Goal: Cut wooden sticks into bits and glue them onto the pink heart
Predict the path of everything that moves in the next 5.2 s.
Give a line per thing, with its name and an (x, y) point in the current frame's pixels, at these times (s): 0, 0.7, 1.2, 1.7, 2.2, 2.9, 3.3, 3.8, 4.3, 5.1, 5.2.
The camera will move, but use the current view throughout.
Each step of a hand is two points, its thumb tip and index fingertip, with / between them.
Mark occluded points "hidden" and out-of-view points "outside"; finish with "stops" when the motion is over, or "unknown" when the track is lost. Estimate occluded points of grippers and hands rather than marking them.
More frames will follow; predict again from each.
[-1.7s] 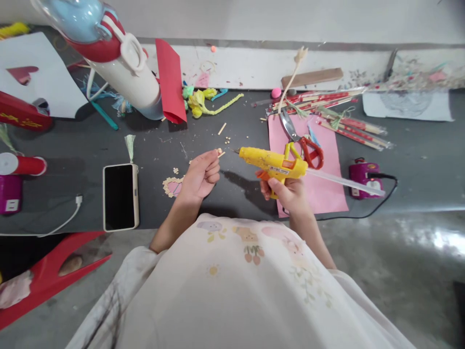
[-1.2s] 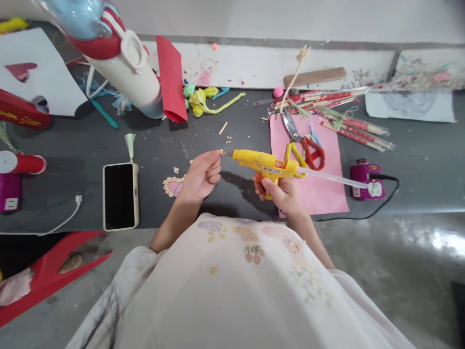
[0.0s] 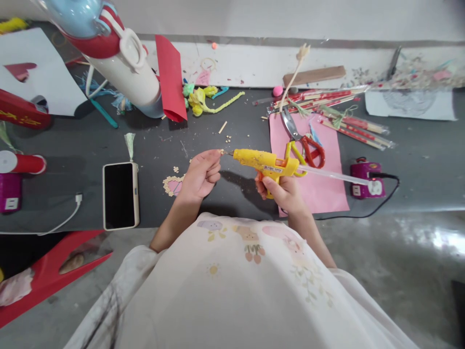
yellow hot glue gun: (270, 165) (270, 164) (270, 164) (270, 164) (271, 165) (264, 163) (256, 172) stops
left hand: (223, 152)/(213, 163) (224, 152)/(216, 161) (223, 152)/(215, 162) (224, 152)/(217, 160) (221, 150)/(217, 157) (215, 147)/(215, 152) (217, 147)/(216, 154) stops
right hand: (263, 178)/(258, 186) (264, 178)/(258, 185) (264, 178)/(259, 187) (264, 178)/(260, 188) (264, 178)/(258, 181) (270, 176)/(275, 162) (237, 143)/(237, 145) (232, 139)/(232, 142) (231, 140)/(232, 142) (229, 147)/(228, 147) (228, 149)/(228, 149)

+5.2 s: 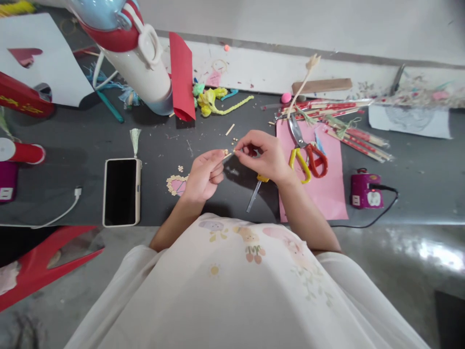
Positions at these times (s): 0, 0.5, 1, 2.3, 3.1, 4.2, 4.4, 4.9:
small cluster of glued wooden bits: (226, 152) (230, 154) (230, 154) (235, 160) stops
left hand: (227, 152)/(223, 159) (229, 154)/(225, 161) (230, 154)/(226, 161) (237, 160)/(229, 167) (234, 160)/(234, 157) stops
right hand: (238, 152)/(237, 152) (235, 156)/(233, 156) (235, 155)/(233, 156) (237, 162)/(234, 161) (237, 161)/(235, 157) (237, 161)/(236, 157) stops

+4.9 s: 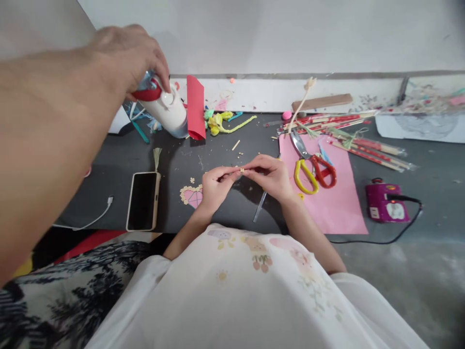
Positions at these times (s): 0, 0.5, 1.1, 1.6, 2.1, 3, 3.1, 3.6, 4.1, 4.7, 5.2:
small cluster of glued wooden bits: (242, 170) (243, 169) (242, 172) (238, 173) (235, 173) (229, 177) (229, 177) (228, 177) (231, 177) (230, 179) (221, 176)
left hand: (241, 172)/(240, 169) (242, 172)/(240, 170) (241, 174)/(240, 170) (237, 177)/(236, 173) (233, 177)/(234, 174) (229, 178)/(229, 176) (228, 179)/(229, 177) (228, 179)/(229, 178) (229, 180)/(230, 175) (231, 179)/(229, 180) (221, 176)/(219, 177)
right hand: (243, 172)/(241, 169) (245, 172)/(242, 170) (246, 174)/(242, 172) (240, 175)/(238, 175) (236, 176)/(235, 176) (231, 179)/(230, 178) (230, 179)/(229, 179) (231, 180)/(229, 179) (233, 179)/(231, 177) (235, 181)/(230, 178) (259, 163)/(256, 164)

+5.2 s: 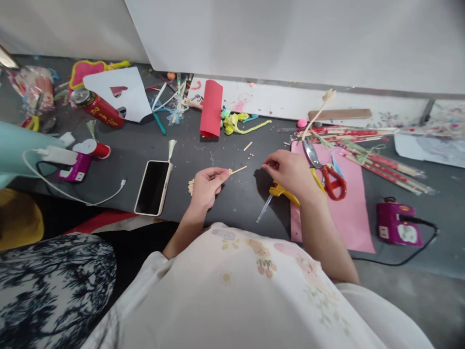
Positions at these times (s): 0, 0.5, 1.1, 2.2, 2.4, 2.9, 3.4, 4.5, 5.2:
yellow hot glue gun: (278, 190) (278, 190) (278, 190) (278, 190) (278, 190) (278, 190) (278, 190) (290, 179) (305, 184)
small cluster of glued wooden bits: (230, 172) (234, 174) (235, 174) (234, 175) (235, 175) (238, 175) (236, 173) (248, 171) (251, 165)
left hand: (230, 171)/(228, 173) (234, 175)/(232, 176) (235, 174)/(233, 176) (234, 176)/(233, 177) (234, 176)/(233, 177) (238, 175)/(235, 177) (237, 174)/(234, 175) (248, 171)/(244, 172) (252, 166)/(248, 172)
right hand: (269, 165)/(265, 166) (269, 165)/(268, 166) (264, 170)/(264, 172) (261, 174)/(261, 177) (265, 172)/(266, 175) (281, 163)/(276, 164) (254, 157)/(251, 159) (289, 193)/(292, 185) (292, 198)/(279, 196)

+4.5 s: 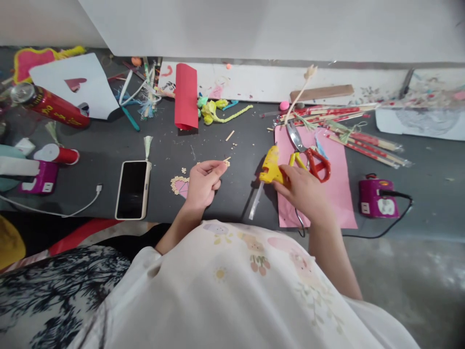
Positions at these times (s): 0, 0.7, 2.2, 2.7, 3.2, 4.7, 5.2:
yellow hot glue gun: (271, 168) (283, 174) (281, 175) (281, 176) (288, 165) (270, 171) (270, 171)
small cluster of glued wooden bits: (227, 164) (230, 158) (231, 159) (231, 159) (223, 156) (216, 153) (217, 155)
left hand: (227, 164)/(224, 165) (230, 158)/(228, 165) (232, 160)/(229, 165) (232, 160)/(229, 165) (224, 156)/(224, 160) (216, 154)/(217, 158) (218, 157)/(216, 158)
right hand: (274, 182)/(277, 172) (274, 188)/(263, 186) (275, 191)/(266, 194) (274, 191)/(265, 193) (283, 178)/(286, 166) (233, 146)/(233, 150) (237, 149)/(237, 153)

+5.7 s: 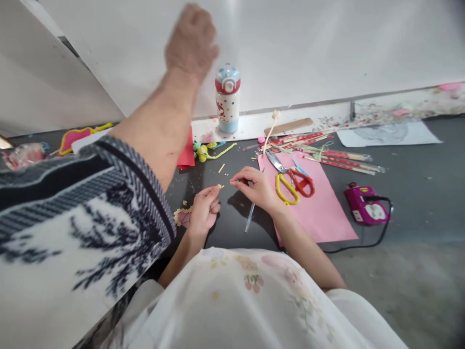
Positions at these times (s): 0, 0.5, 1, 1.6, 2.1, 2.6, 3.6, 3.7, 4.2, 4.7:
small cluster of glued wooden bits: (220, 186) (233, 187) (235, 185) (235, 185) (234, 188) (235, 196) (230, 186) (231, 187) (232, 190) (234, 195)
left hand: (220, 188)/(219, 191) (234, 188)/(232, 192) (236, 187)/(234, 189) (234, 186)/(232, 188) (234, 189)/(231, 190) (228, 203)/(230, 198) (228, 188)/(226, 188) (230, 188)/(228, 189) (232, 191)/(227, 195) (235, 196)/(230, 197)
right hand: (233, 182)/(231, 183) (240, 187)/(237, 187) (241, 186)/(238, 186) (239, 186)/(237, 185) (239, 188)/(237, 188) (242, 197)/(242, 191) (241, 190)/(237, 186) (240, 189)/(236, 186) (237, 189)/(235, 191) (237, 196)/(232, 190)

